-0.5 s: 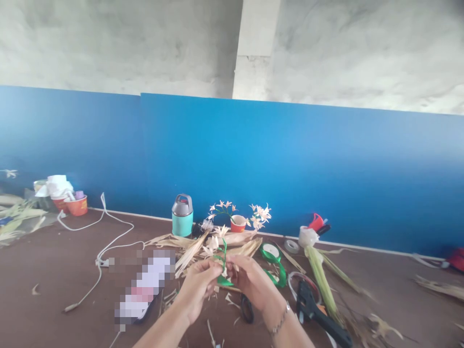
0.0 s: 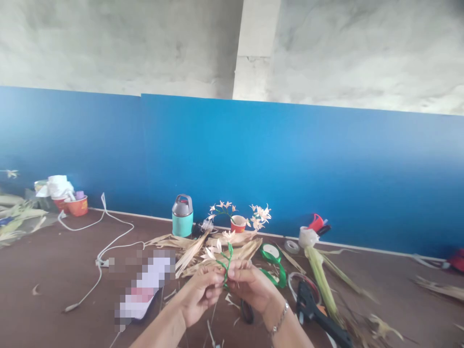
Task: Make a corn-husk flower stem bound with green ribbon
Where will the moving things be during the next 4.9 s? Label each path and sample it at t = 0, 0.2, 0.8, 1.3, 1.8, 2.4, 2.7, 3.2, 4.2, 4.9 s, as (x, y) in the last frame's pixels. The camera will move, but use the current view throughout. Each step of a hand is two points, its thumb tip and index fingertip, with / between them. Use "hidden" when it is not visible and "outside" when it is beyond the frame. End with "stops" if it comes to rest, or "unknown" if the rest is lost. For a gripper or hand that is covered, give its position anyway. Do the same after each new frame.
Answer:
corn-husk flower sprig with green stem: (227, 260) (221, 255) (222, 251) (219, 250) (221, 252) (223, 253) (225, 253) (223, 250) (226, 255) (225, 249)
left hand: (225, 279)/(216, 280) (226, 274)/(216, 279) (224, 271)/(223, 282) (220, 266)/(212, 274) (220, 270)/(216, 276) (222, 272)/(223, 278) (225, 274)/(226, 277) (222, 266)/(213, 275) (214, 269)/(217, 277) (224, 269)/(213, 277)
right hand: (229, 274)/(230, 277) (223, 269)/(228, 275) (220, 263)/(224, 270) (222, 262)/(222, 266) (221, 268)/(227, 271) (225, 267)/(230, 274) (226, 268)/(232, 274) (223, 263)/(220, 268) (221, 267)/(225, 274) (223, 264)/(221, 268)

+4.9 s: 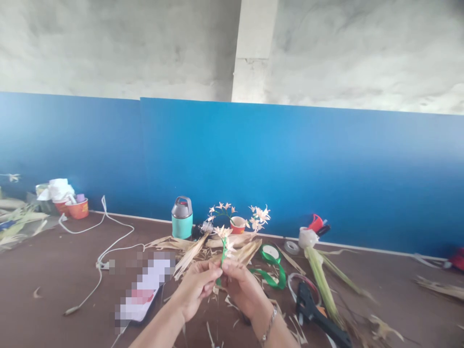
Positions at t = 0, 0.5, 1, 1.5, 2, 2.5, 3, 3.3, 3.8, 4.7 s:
corn-husk flower sprig with green stem: (224, 250) (223, 252) (222, 253) (210, 245) (213, 246) (212, 247) (218, 249) stops
left hand: (223, 270)/(212, 279) (221, 272)/(215, 279) (222, 272)/(223, 281) (213, 261)/(210, 270) (217, 261)/(213, 271) (216, 261)/(215, 267) (222, 266)/(221, 271) (224, 266)/(223, 270) (225, 267)/(222, 276) (223, 264)/(218, 274)
right hand: (222, 266)/(220, 270) (222, 269)/(228, 278) (218, 265)/(221, 270) (228, 261)/(223, 259) (227, 256)/(222, 257) (225, 258)/(223, 262) (227, 253)/(227, 265) (226, 254)/(226, 265) (226, 254)/(226, 266) (220, 259)/(219, 269)

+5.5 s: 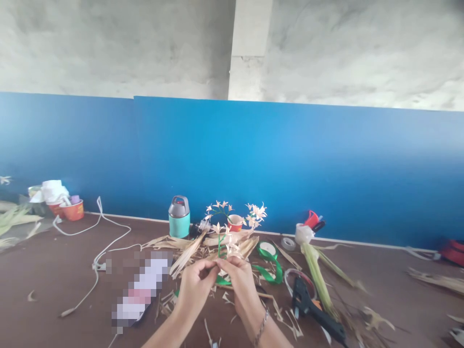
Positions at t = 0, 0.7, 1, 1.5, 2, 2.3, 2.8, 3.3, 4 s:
corn-husk flower sprig with green stem: (221, 246) (217, 247) (216, 247) (216, 247) (217, 251) (223, 255) (227, 260) (227, 262) (215, 248)
left hand: (221, 267)/(220, 273) (215, 265)/(215, 269) (215, 264)/(214, 271) (218, 262)/(215, 272) (217, 264)/(214, 267) (219, 272)/(216, 273) (220, 275)/(214, 278) (220, 280)/(219, 279) (217, 264)/(210, 270)
right hand: (216, 259)/(221, 268) (217, 261)/(214, 274) (218, 259)/(218, 260) (217, 260)/(219, 264) (219, 258)/(215, 267) (219, 268)/(220, 275) (219, 270)/(219, 271) (221, 275)/(221, 279) (209, 266)/(215, 260)

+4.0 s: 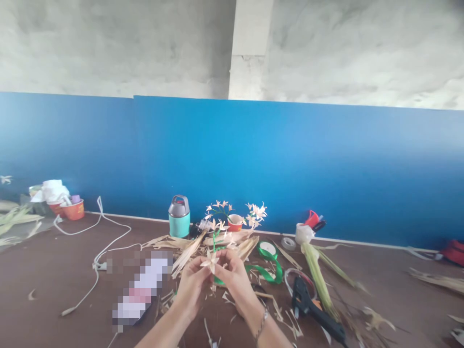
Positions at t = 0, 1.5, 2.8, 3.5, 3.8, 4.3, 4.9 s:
corn-husk flower sprig with green stem: (215, 247) (218, 270) (219, 267) (219, 267) (222, 255) (222, 269) (225, 292)
left hand: (216, 264)/(210, 269) (211, 274)/(208, 279) (212, 268)/(210, 273) (210, 268)/(209, 271) (208, 259)/(203, 264) (212, 272)/(208, 274) (212, 293)/(210, 289)
right hand: (209, 266)/(215, 259) (231, 257)/(222, 258) (235, 261)/(232, 268) (235, 260)/(231, 266) (250, 241)/(241, 238) (237, 266)/(226, 264) (248, 291)/(232, 300)

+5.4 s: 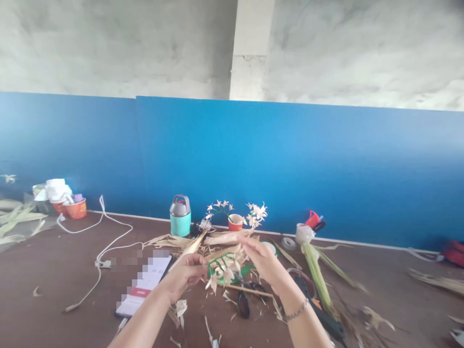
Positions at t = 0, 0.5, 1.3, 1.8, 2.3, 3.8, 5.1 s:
corn-husk flower sprig with green stem: (223, 267) (217, 247) (217, 244) (212, 240) (214, 243) (223, 251) (216, 244)
left hand: (212, 268)/(205, 271) (209, 255)/(204, 261) (212, 256)/(208, 259) (211, 255)/(210, 260) (217, 260)/(216, 266) (216, 262)/(216, 266) (216, 258)/(216, 263)
right hand: (245, 250)/(235, 239) (220, 255)/(217, 254) (225, 252)/(226, 259) (223, 265)/(222, 258) (216, 262)/(213, 258) (216, 261)/(217, 269) (218, 257)/(216, 256)

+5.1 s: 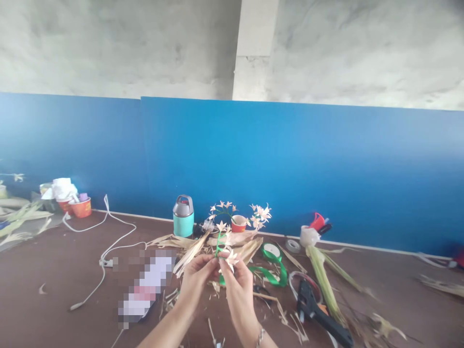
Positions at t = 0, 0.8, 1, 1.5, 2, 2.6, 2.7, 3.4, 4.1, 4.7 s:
corn-husk flower sprig with green stem: (220, 246) (222, 245) (219, 242) (229, 249) (228, 246) (224, 244) (222, 244) (229, 251) (231, 254) (233, 256)
left hand: (220, 260)/(220, 264) (219, 262)/(219, 271) (215, 260)/(216, 265) (225, 268)/(221, 273) (220, 264)/(216, 268) (218, 263)/(214, 267) (217, 261)/(215, 266) (223, 266)/(215, 275) (224, 264)/(223, 276) (226, 270)/(222, 278)
right hand: (222, 258)/(220, 257) (221, 255)/(221, 258) (223, 259)/(221, 254) (226, 257)/(228, 259) (225, 255)/(225, 252) (224, 255)/(224, 248) (222, 256)/(222, 253) (220, 257)/(218, 262) unknown

